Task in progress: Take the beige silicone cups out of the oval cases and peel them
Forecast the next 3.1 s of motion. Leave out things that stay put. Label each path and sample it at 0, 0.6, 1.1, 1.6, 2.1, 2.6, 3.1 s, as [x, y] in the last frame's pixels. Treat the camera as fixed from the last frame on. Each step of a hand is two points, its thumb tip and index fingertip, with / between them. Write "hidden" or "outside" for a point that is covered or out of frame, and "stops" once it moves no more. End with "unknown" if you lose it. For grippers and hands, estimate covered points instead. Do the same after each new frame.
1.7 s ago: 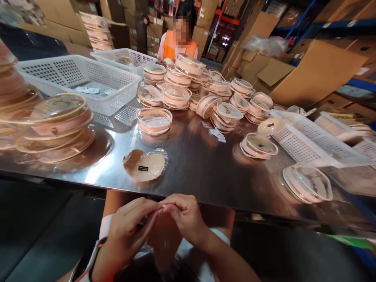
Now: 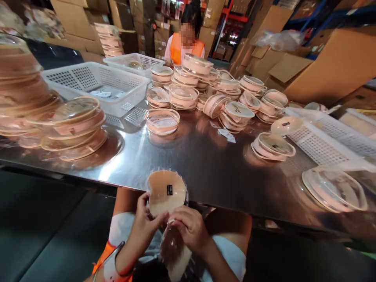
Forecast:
beige silicone cup with black label: [167, 193] [161, 195] [155, 196] [154, 182] [162, 182] [162, 179] [161, 173]
beige silicone cup: [175, 251] [176, 258] [181, 257] [178, 247] [176, 241] [178, 241] [181, 247]
right hand: [173, 220]/[166, 224] [175, 224]/[171, 232] [178, 214]/[175, 225] [175, 214]/[170, 223] [173, 221]/[170, 221] [180, 220]/[175, 224] [182, 225]/[177, 227]

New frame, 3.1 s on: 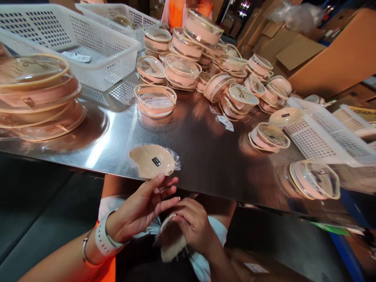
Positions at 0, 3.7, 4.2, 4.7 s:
beige silicone cup with black label: [153, 161] hidden hidden [161, 269]
beige silicone cup: [172, 239] [182, 230] [174, 232] [172, 233]
right hand: [174, 217]/[168, 217] [187, 245]/[183, 247] [179, 241]/[174, 230] [175, 241]/[171, 231]

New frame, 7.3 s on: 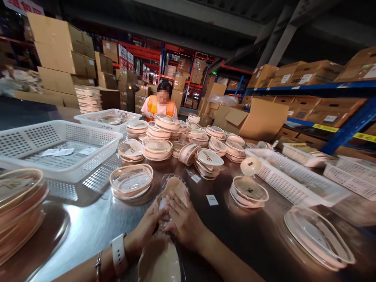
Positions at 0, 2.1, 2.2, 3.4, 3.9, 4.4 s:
beige silicone cup with black label: [175, 192] [176, 180] [176, 177] [179, 191] stops
beige silicone cup: [160, 259] [169, 204] [175, 201] hidden hidden [169, 208]
clear oval case with pink trim: [132, 182] [132, 182] [132, 182] outside hidden hidden
oval zip case with beauty logo: [317, 237] [317, 237] [317, 237] [317, 237] [317, 237] [328, 244]
right hand: [163, 224]/[163, 205] [185, 199]/[176, 200] [187, 192]/[178, 194] outside outside [361, 256]/[354, 252]

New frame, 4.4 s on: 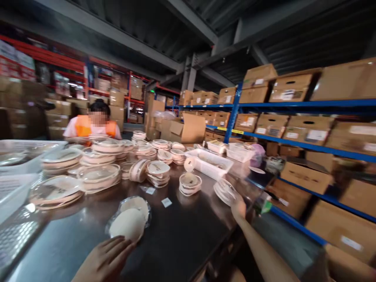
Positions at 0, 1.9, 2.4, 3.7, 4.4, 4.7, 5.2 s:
beige silicone cup with black label: [135, 206] [127, 205] [130, 201] [138, 204] [133, 205] [124, 215] [142, 195]
beige silicone cup: [127, 225] [128, 224] [133, 217] [134, 217] [128, 220] [132, 221] [140, 214]
oval zip case with beauty logo: [226, 192] [69, 223] stops
left hand: [119, 250]/[135, 244] [117, 224]/[112, 213] [121, 222]/[120, 212] [130, 236]/[126, 207] [126, 228]/[112, 210] [125, 225]/[121, 211] [96, 214]/[85, 196]
right hand: [232, 190]/[232, 189] [141, 232]/[134, 201] [137, 228]/[136, 203] unknown

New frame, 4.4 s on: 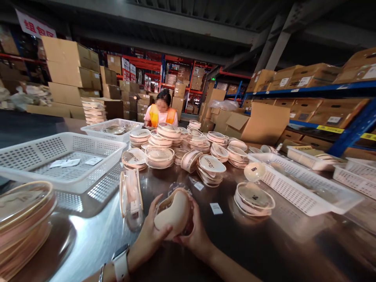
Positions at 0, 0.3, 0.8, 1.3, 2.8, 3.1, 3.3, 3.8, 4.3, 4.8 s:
beige silicone cup with black label: [179, 196] [170, 202] [187, 190] [186, 193] hidden hidden hidden hidden hidden hidden
beige silicone cup: [173, 215] [177, 218] [186, 211] [194, 204] hidden hidden hidden hidden hidden hidden
oval zip case with beauty logo: [131, 197] [131, 197] [131, 197] [145, 217] [189, 219] [188, 215] [187, 214] [184, 217] [176, 208] [178, 207]
left hand: [171, 223]/[162, 194] [170, 220]/[169, 201] [150, 193]/[144, 173] [150, 193]/[150, 207] [181, 249]/[173, 195] [182, 248]/[169, 199] [183, 248]/[167, 199] [167, 211]/[166, 199] [156, 208]/[163, 195] [161, 211]/[161, 198]
right hand: [176, 240]/[189, 197] [171, 249]/[182, 204] [190, 211]/[193, 196] [189, 214]/[201, 197] unknown

